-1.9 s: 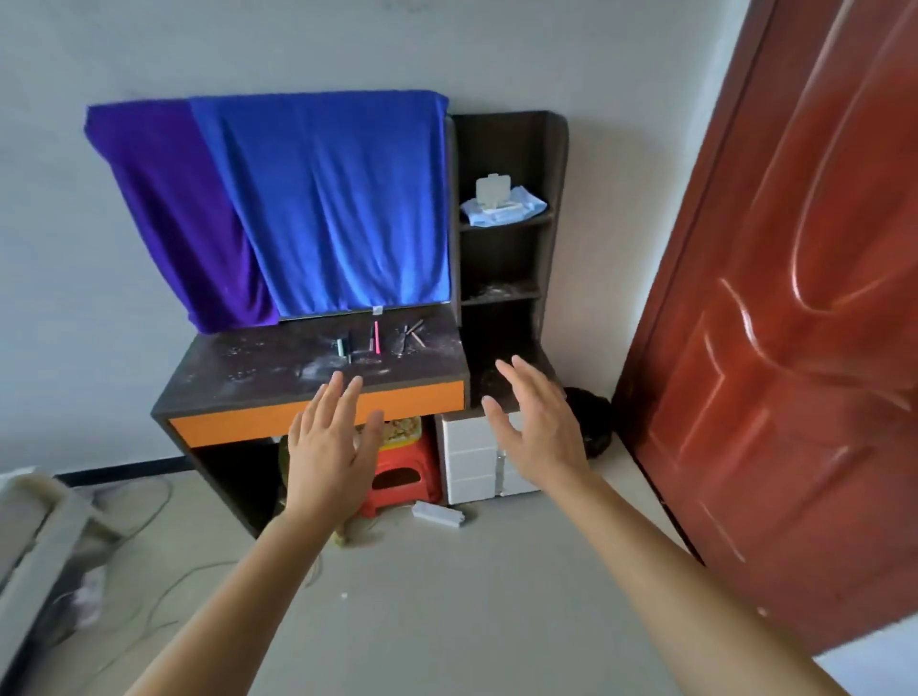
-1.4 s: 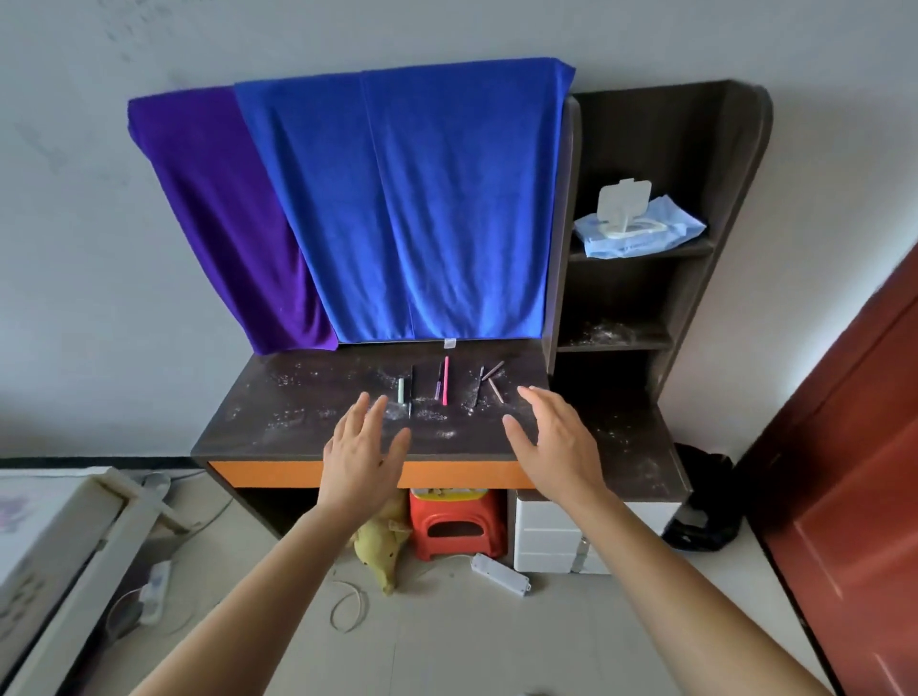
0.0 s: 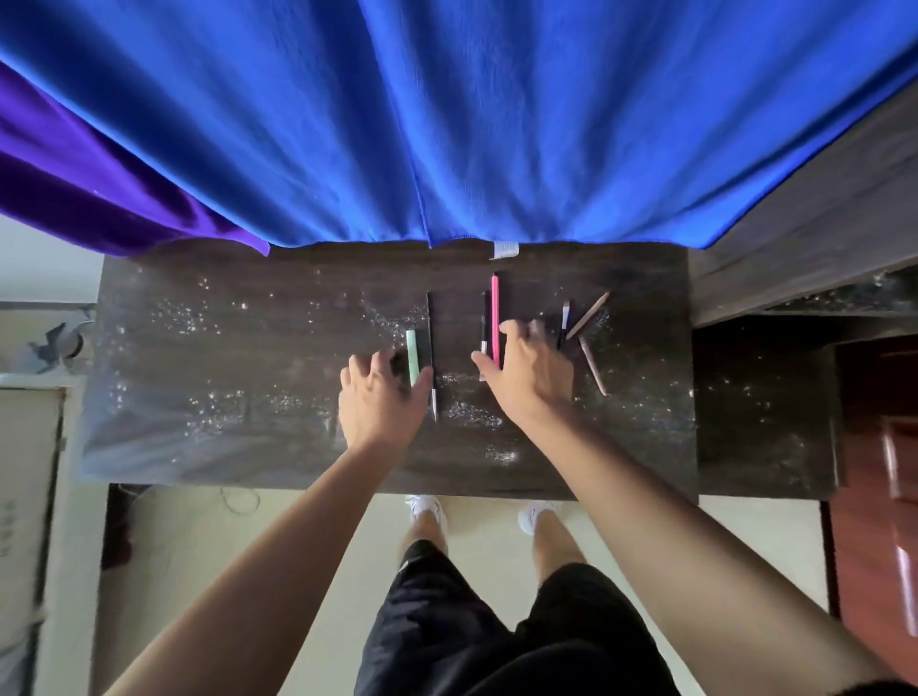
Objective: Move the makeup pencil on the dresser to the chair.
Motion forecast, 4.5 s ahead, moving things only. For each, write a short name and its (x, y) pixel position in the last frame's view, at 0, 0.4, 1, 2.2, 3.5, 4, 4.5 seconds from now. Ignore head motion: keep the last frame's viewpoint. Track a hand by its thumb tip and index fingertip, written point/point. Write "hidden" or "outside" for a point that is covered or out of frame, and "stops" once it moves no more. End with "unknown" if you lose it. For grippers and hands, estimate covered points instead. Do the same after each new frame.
pink and black makeup pencils: (492, 319) (497, 348) (522, 304) outside outside outside outside
pale green and thin black makeup pencils: (422, 356) (442, 349) (424, 321) outside outside outside outside
left hand: (427, 368)/(391, 355) (437, 360)/(437, 351) (427, 346)/(424, 332) outside outside outside outside
right hand: (476, 350)/(506, 335) (510, 367)/(518, 364) (526, 342)/(531, 339) outside outside outside outside

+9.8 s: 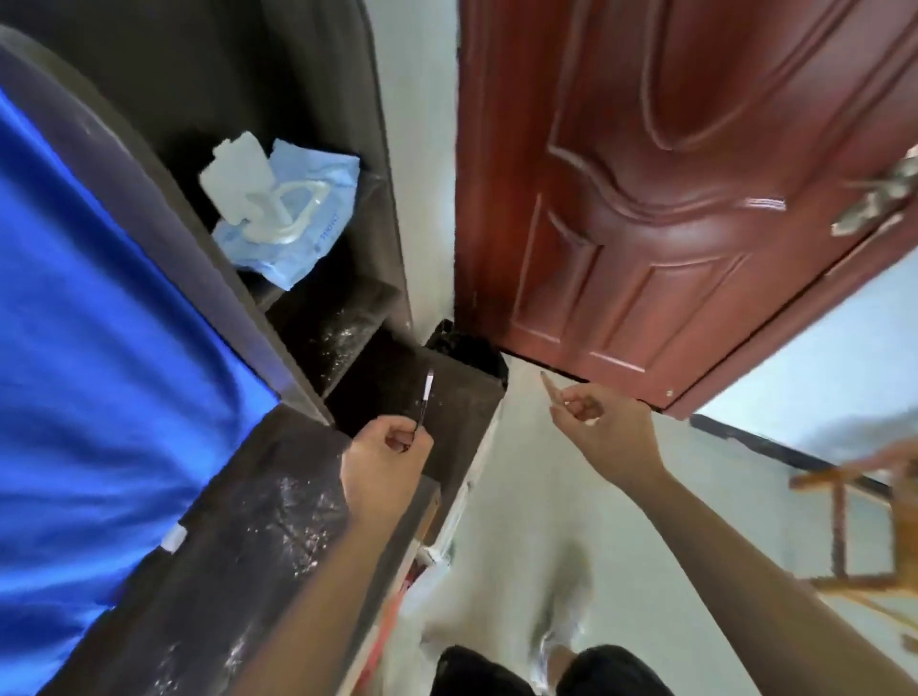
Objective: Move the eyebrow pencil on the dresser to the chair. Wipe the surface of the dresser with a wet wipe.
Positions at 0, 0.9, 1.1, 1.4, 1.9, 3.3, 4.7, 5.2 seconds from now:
black makeup brush with silver tip: (423, 403) outside outside outside outside outside hidden hidden
pair of brown eyebrow pencils: (554, 392) outside outside outside outside outside hidden hidden
left hand: (422, 432)/(420, 435) outside outside outside outside outside outside (633, 326)/(549, 287)
right hand: (554, 410)/(558, 409) outside outside outside outside outside outside (652, 232)/(601, 176)

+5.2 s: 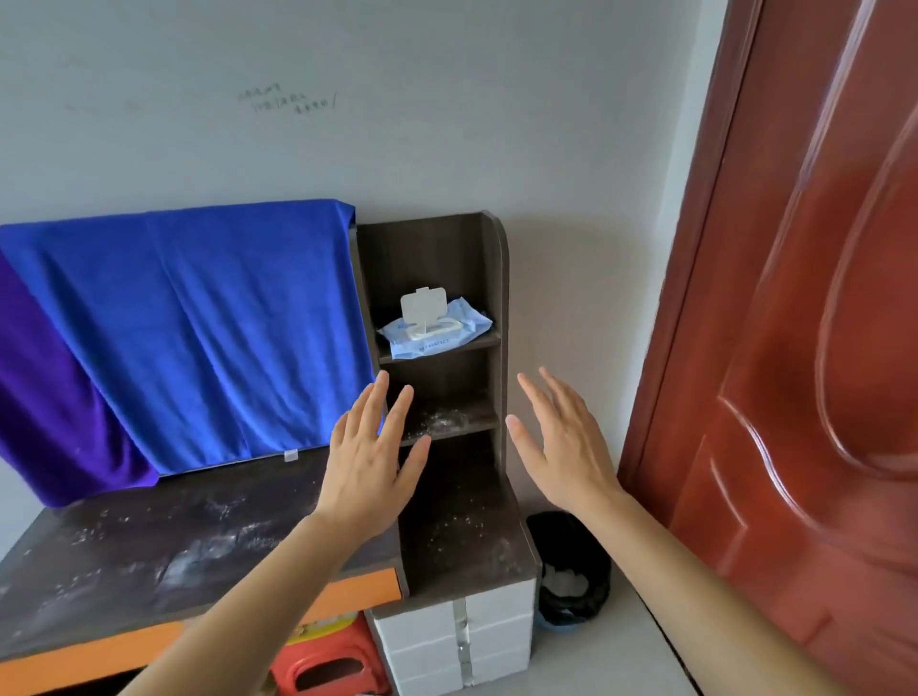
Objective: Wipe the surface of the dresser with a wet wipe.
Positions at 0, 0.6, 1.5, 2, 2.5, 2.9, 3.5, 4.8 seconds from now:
white wet wipe: hidden hidden hidden hidden hidden (432, 328) (430, 318) (414, 417)
left hand: (425, 439)/(406, 391) (431, 334)/(420, 306) (427, 346)/(409, 338) (424, 345)/(408, 337) (424, 345)/(408, 338) (424, 345)/(408, 337) (425, 343)/(407, 337) (361, 464)/(333, 454)
right hand: (512, 415)/(522, 372) (464, 326)/(465, 300) (441, 334)/(438, 332) (430, 332)/(428, 327) (432, 327)/(434, 330) (439, 321)/(439, 325) (435, 311)/(436, 313) (405, 383)/(401, 389)

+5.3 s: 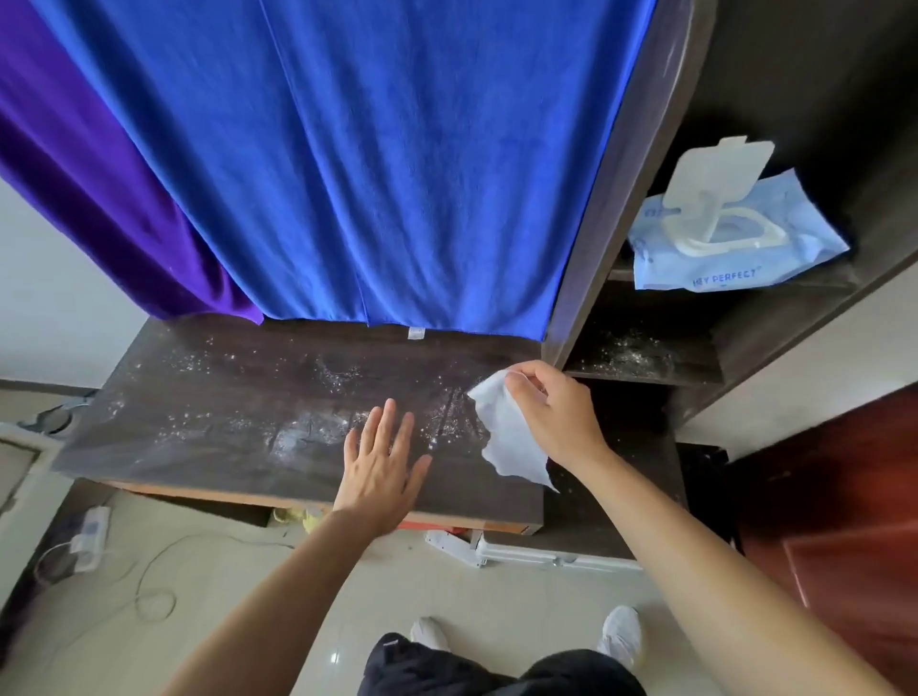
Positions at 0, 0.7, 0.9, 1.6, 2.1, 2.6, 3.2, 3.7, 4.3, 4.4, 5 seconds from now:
white wet wipe: (511, 428) (484, 456) (482, 409) (467, 372) (501, 432) (485, 417) (487, 389) (480, 437) (399, 433) (388, 404) (442, 410)
left hand: (423, 453)/(404, 414) (418, 451)/(397, 419) (418, 450)/(397, 418) (410, 452)/(398, 416) (413, 454)/(398, 417) (418, 449)/(397, 416) (414, 447)/(395, 416) (415, 446)/(398, 417) (328, 433)/(309, 406) stops
right hand: (512, 376)/(504, 384) (469, 476)/(483, 441) (469, 420)/(480, 387) (448, 383)/(462, 353) (487, 459)/(500, 419) (469, 436)/(489, 399) (466, 405)/(493, 370) (451, 464)/(472, 426) (371, 461)/(394, 416) (363, 426)/(386, 386) (422, 430)/(440, 392)

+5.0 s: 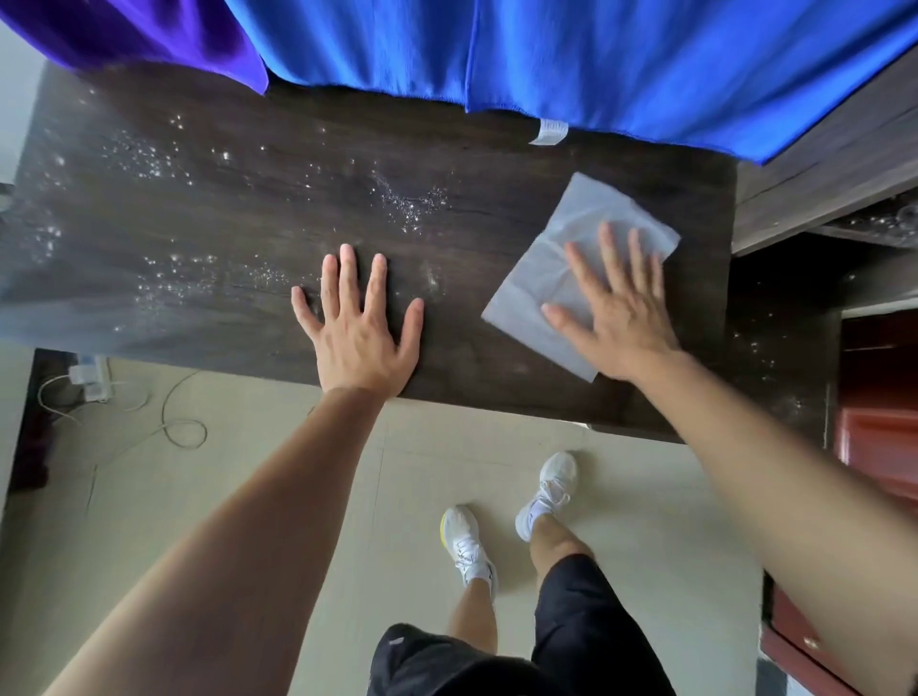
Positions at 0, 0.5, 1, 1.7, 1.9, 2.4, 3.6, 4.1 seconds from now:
white wet wipe: (581, 273) (517, 285) (465, 223) (488, 294) (510, 314) (380, 214) (308, 177) (399, 172)
left hand: (413, 301)/(373, 260) (408, 299)/(371, 261) (403, 299)/(372, 261) (401, 299)/(372, 258) (322, 283)/(296, 238) (258, 280)/(241, 234) (260, 278)/(234, 232) (259, 277)/(232, 231)
right hand: (552, 303)/(574, 242) (495, 317)/(506, 259) (437, 259)/(445, 202) (452, 334)/(471, 268) (469, 348)/(499, 290) (342, 240)/(379, 185) (276, 214)/(295, 154) (359, 190)/(394, 137)

